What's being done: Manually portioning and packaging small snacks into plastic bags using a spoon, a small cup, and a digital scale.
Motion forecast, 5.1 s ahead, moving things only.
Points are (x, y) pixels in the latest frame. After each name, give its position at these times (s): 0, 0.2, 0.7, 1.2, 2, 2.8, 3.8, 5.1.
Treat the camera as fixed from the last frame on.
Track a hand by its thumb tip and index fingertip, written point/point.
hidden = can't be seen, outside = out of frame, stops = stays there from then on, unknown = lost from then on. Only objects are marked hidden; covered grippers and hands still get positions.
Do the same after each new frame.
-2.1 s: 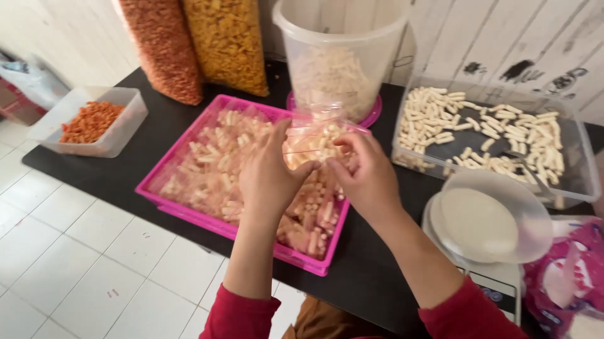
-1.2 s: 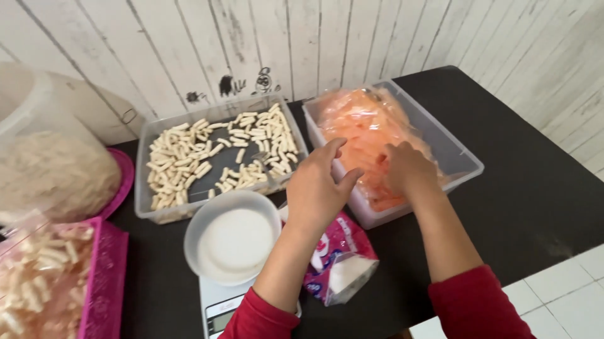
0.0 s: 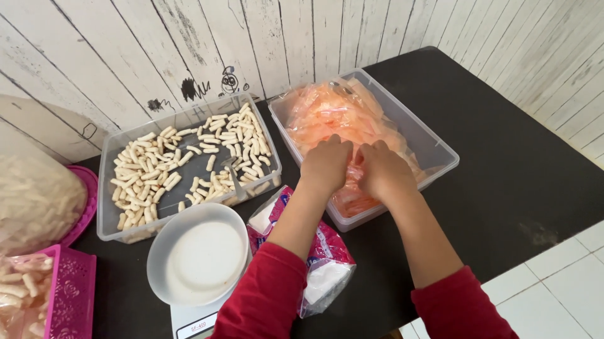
small clear zip bag with red seal: (355, 165) (353, 167) (363, 160) (357, 152) (354, 147) (229, 160) (173, 163) (154, 156)
metal spoon: (233, 178) (233, 178) (233, 178) (233, 178) (233, 178) (233, 178) (233, 178) (219, 157)
left hand: (340, 174)/(348, 159) (344, 167)/(346, 162) (351, 148)/(352, 144) (342, 146)/(339, 146) (334, 145)/(336, 145) (213, 146)/(216, 137) (192, 162)/(180, 149) (174, 152)/(157, 146)
right hand: (355, 182)/(362, 163) (355, 170)/(361, 163) (375, 142)/(378, 133) (377, 150)/(362, 142) (387, 142)/(389, 114) (237, 144)/(234, 137) (194, 155)/(187, 150) (216, 142)/(221, 159)

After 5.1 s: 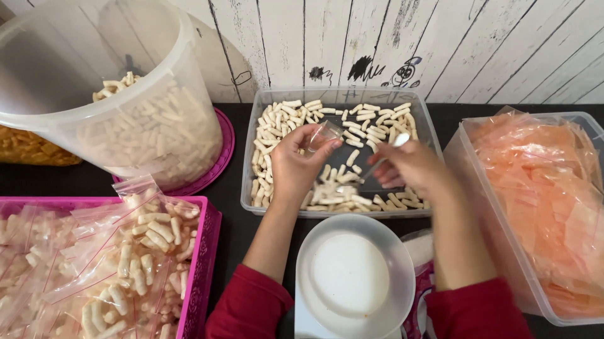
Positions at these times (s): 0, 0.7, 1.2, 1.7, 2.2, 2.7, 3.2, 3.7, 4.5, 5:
small clear zip bag with red seal: (321, 139) (315, 138) (335, 152) (322, 143) (318, 135) (312, 133) (322, 140) (331, 152) (335, 156) (326, 149)
metal spoon: (377, 162) (398, 140) (402, 129) (412, 116) (355, 169) (361, 166) (427, 125) (400, 131) (383, 133) (417, 113)
left hand: (344, 144)/(327, 129) (334, 140)/(313, 126) (362, 166)/(344, 137) (349, 150)/(335, 134) (341, 141)/(322, 123) (334, 136)/(316, 119) (341, 152)/(324, 124) (360, 167)/(342, 135) (360, 168)/(336, 148) (349, 153)/(331, 147)
right hand: (379, 144)/(373, 163) (419, 118)/(407, 132) (426, 108)/(406, 120) (452, 95)/(424, 106) (348, 161)/(344, 159) (365, 151)/(361, 161) (446, 109)/(432, 120) (413, 113)/(401, 125) (399, 119)/(391, 129) (439, 104)/(422, 111)

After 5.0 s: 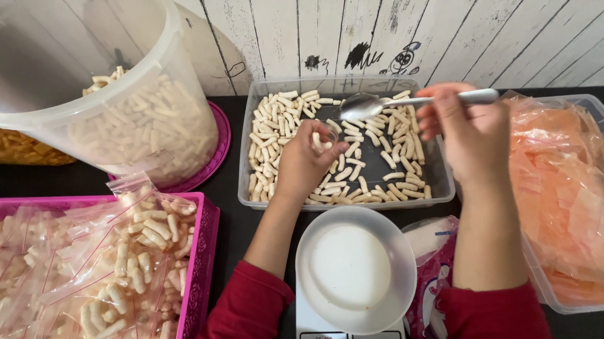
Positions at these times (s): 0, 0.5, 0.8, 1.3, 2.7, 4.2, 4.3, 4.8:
small clear zip bag with red seal: (323, 141) (316, 136) (314, 135) (320, 142) (322, 140) (314, 146) (316, 145) (335, 159)
metal spoon: (415, 101) (361, 156) (367, 161) (409, 118) (408, 107) (387, 179) (388, 184) (388, 185)
left hand: (347, 145)/(328, 139) (346, 138)/(322, 127) (342, 137)/(318, 127) (340, 145)/(325, 138) (348, 148)/(327, 140) (301, 124)/(309, 126) (305, 125)/(307, 124) (318, 135)/(324, 126)
right hand: (438, 91)/(421, 98) (371, 145)/(365, 149) (373, 146)/(369, 153) (429, 101)/(417, 112) (432, 95)/(416, 104) (386, 190)/(377, 177) (384, 195)/(376, 179) (406, 189)/(402, 153)

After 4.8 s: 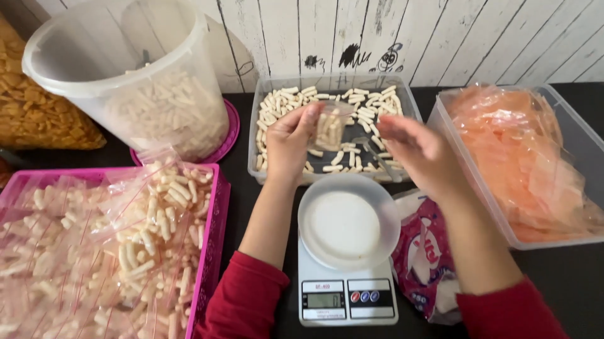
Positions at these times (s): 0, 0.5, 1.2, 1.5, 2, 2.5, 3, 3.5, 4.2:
small clear zip bag with red seal: (330, 127) (338, 151) (350, 183) (350, 183) (351, 182) (316, 191) (161, 251) (121, 259) (139, 271)
left hand: (317, 107)/(322, 101) (324, 127)/(328, 122) (320, 161)/(305, 140) (322, 160)/(309, 142) (340, 159)/(331, 151) (315, 184)/(304, 161) (151, 234)/(148, 228) (142, 272)/(112, 244) (424, 186)/(402, 148)
right hand: (388, 148)/(385, 120) (359, 130)/(359, 126) (377, 176)/(386, 148) (399, 182)/(393, 158) (398, 173)/(392, 153) (330, 168)/(328, 160) (190, 211)/(187, 206) (151, 244)/(156, 216) (437, 164)/(442, 148)

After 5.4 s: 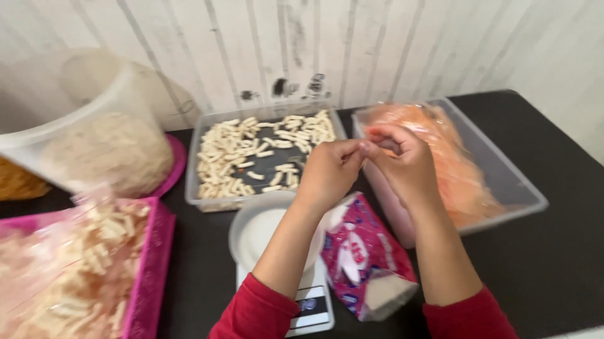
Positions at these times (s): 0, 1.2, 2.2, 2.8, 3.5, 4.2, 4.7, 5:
small clear zip bag with red seal: (365, 155) (262, 149) (255, 152) (253, 151) (240, 144) (244, 150) (255, 149) (245, 148)
metal spoon: (307, 172) (307, 172) (307, 171) (326, 133) (284, 171) (312, 129) (281, 130) (296, 114)
left hand: (366, 149)/(374, 147) (268, 153)/(260, 151) (275, 155)/(266, 143) (268, 149)/(263, 144) (258, 145)/(249, 137) (263, 161)/(247, 140) (275, 159)/(261, 135) (268, 151)/(252, 134)
right hand: (362, 144)/(373, 129) (278, 143)/(273, 137) (304, 181)/(322, 170) (324, 127)/(322, 133) (285, 159)/(285, 165) (331, 109)/(325, 119) (282, 122)/(285, 125) (313, 97)/(307, 104)

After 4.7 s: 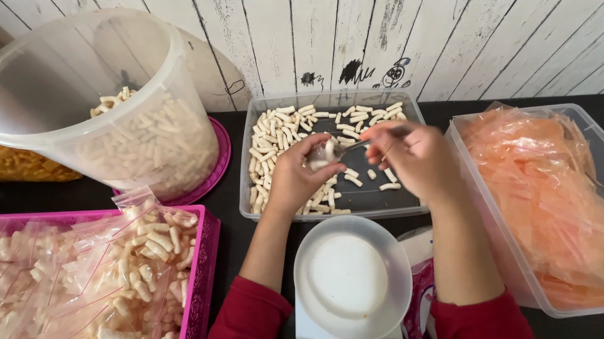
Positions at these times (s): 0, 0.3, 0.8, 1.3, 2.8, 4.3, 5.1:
small clear zip bag with red seal: (322, 154) (309, 152) (306, 147) (303, 147) (312, 155) (311, 157) (313, 164)
metal spoon: (366, 142) (389, 122) (349, 162) (363, 165) (362, 133) (371, 133) (385, 204)
left hand: (345, 170)/(330, 137) (338, 159)/(319, 135) (329, 149)/(312, 133) (325, 146)/(308, 133) (337, 163)/(319, 144) (343, 167)/(303, 149) (309, 146)/(306, 141)
right hand: (373, 133)/(372, 134) (421, 104)/(407, 109) (358, 152)/(352, 154) (378, 139)/(375, 152) (383, 124)/(376, 125) (400, 127)/(387, 133) (383, 215)/(376, 198)

